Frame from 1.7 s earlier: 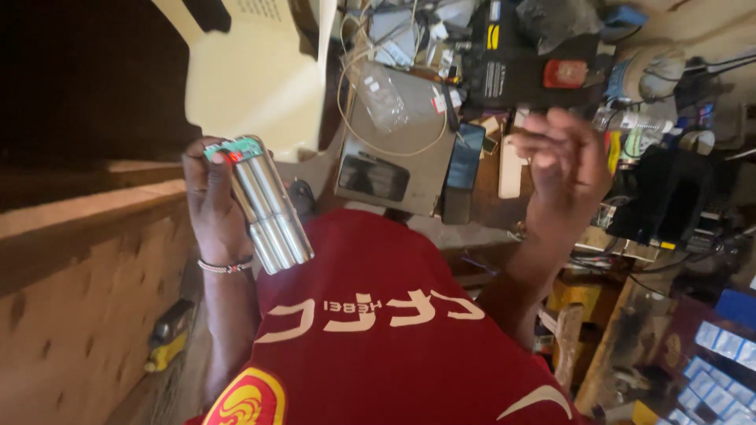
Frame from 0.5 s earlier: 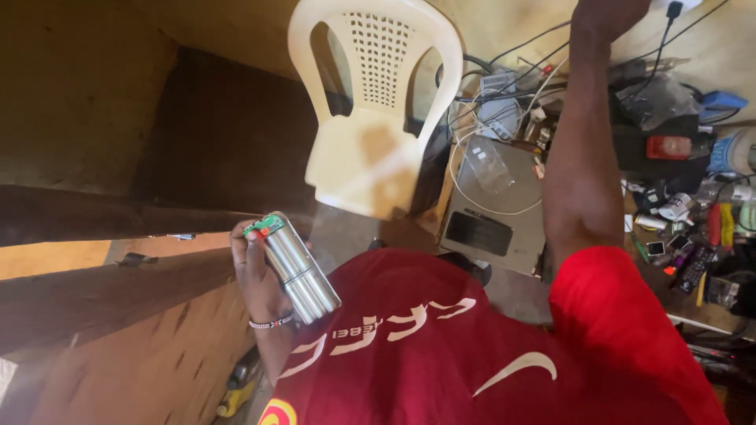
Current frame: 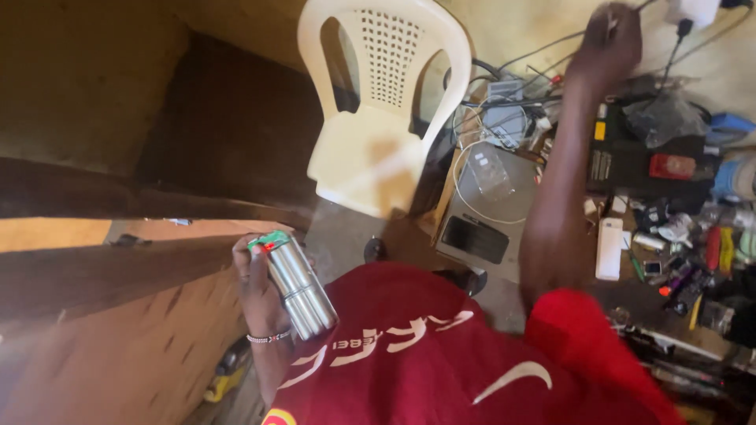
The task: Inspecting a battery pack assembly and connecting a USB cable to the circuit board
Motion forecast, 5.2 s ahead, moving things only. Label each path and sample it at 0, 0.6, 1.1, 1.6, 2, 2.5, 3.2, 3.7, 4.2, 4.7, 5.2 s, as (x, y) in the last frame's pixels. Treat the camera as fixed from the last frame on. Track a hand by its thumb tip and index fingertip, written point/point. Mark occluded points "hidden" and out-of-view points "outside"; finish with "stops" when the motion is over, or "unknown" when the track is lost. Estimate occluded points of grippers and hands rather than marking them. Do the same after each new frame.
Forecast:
battery pack with green circuit board: (297, 286) (489, 280) (513, 275) (545, 277) (562, 285) (560, 286) (569, 286) (579, 281) (573, 277) (576, 279) (586, 293)
white USB cable: (463, 198) (475, 200) (557, 174) (542, 195) (548, 187) (541, 188) (545, 193) (550, 194) (546, 193) (551, 195) (543, 200)
left hand: (261, 248)/(263, 243) (492, 240)/(498, 227) (518, 232)/(520, 220) (560, 246)/(563, 232) (578, 259)/(581, 244) (575, 260)/(578, 245) (580, 264)/(580, 248) (603, 288)/(589, 268) (595, 283)/(579, 265) (599, 289)/(583, 272) (605, 319)/(603, 285)
right hand: (605, 19)/(611, 9) (602, 190)/(590, 169) (719, 206)/(709, 191) (619, 240)/(601, 229) (629, 244)/(619, 242) (618, 256)/(607, 243) (650, 254)/(623, 245) (654, 258)/(625, 250) (647, 255)/(622, 249) (646, 267)/(626, 259) (688, 293)/(652, 273)

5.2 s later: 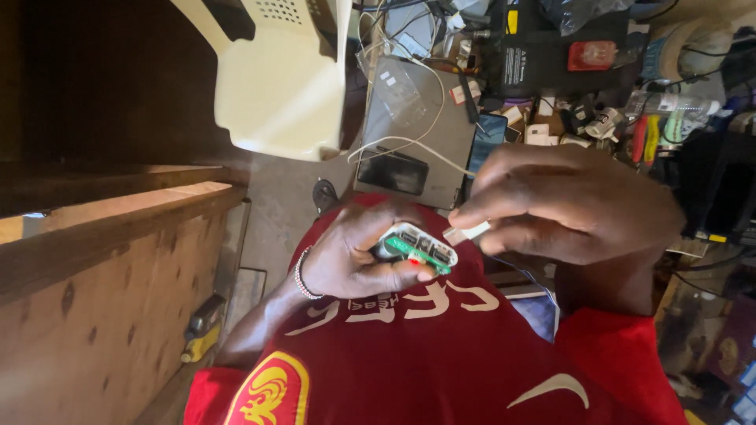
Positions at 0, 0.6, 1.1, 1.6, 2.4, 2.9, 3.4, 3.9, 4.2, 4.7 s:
battery pack with green circuit board: (413, 249) (414, 251) (412, 247) (413, 242) (409, 241) (399, 234) (403, 242) (413, 267) (418, 263) (398, 242)
white USB cable: (384, 139) (383, 159) (378, 162) (385, 161) (389, 165) (388, 164) (384, 171) (383, 175) (388, 177) (392, 170)
left hand: (431, 276)/(432, 237) (430, 278)/(427, 233) (432, 272)/(427, 231) (432, 266)/(429, 232) (432, 253)/(420, 233) (421, 242)/(413, 215) (420, 261)/(414, 231) (425, 292)/(421, 255) (430, 283)/(430, 248) (419, 260)/(418, 224)
right hand: (497, 241)/(461, 223) (479, 236)/(465, 247) (457, 241)/(458, 237) (452, 238)/(464, 234) (443, 234)/(463, 225) (453, 228)/(428, 203) (468, 230)/(451, 206) (446, 262)/(422, 240) (441, 252)/(416, 240) (436, 259)/(404, 197)

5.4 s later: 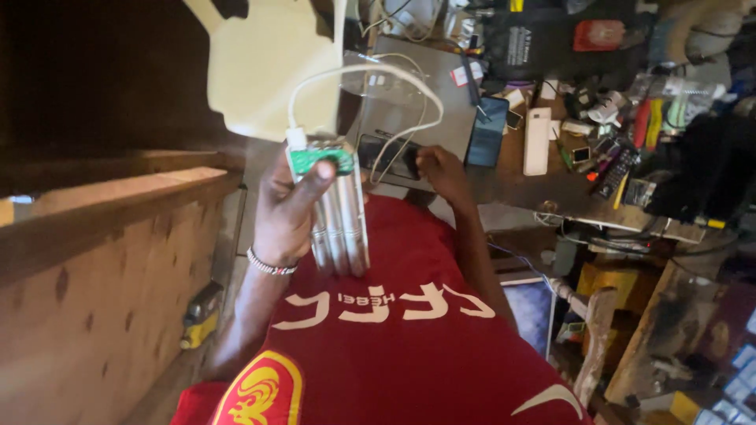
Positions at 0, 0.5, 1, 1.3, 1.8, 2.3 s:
battery pack with green circuit board: (334, 207) (321, 246) (308, 239) (334, 218) (319, 207) (285, 238)
white USB cable: (435, 104) (425, 156) (419, 140) (423, 130) (362, 121) (335, 130)
left hand: (335, 169)/(335, 146) (324, 224)/(324, 209) (309, 204)/(316, 187) (331, 175)/(333, 161) (289, 149)/(296, 144) (250, 195)/(261, 187)
right hand: (423, 154)/(421, 150) (408, 63)/(407, 66) (440, 59)/(436, 56) (479, 130)/(475, 120) (408, 174)/(404, 174) (398, 183)/(407, 154)

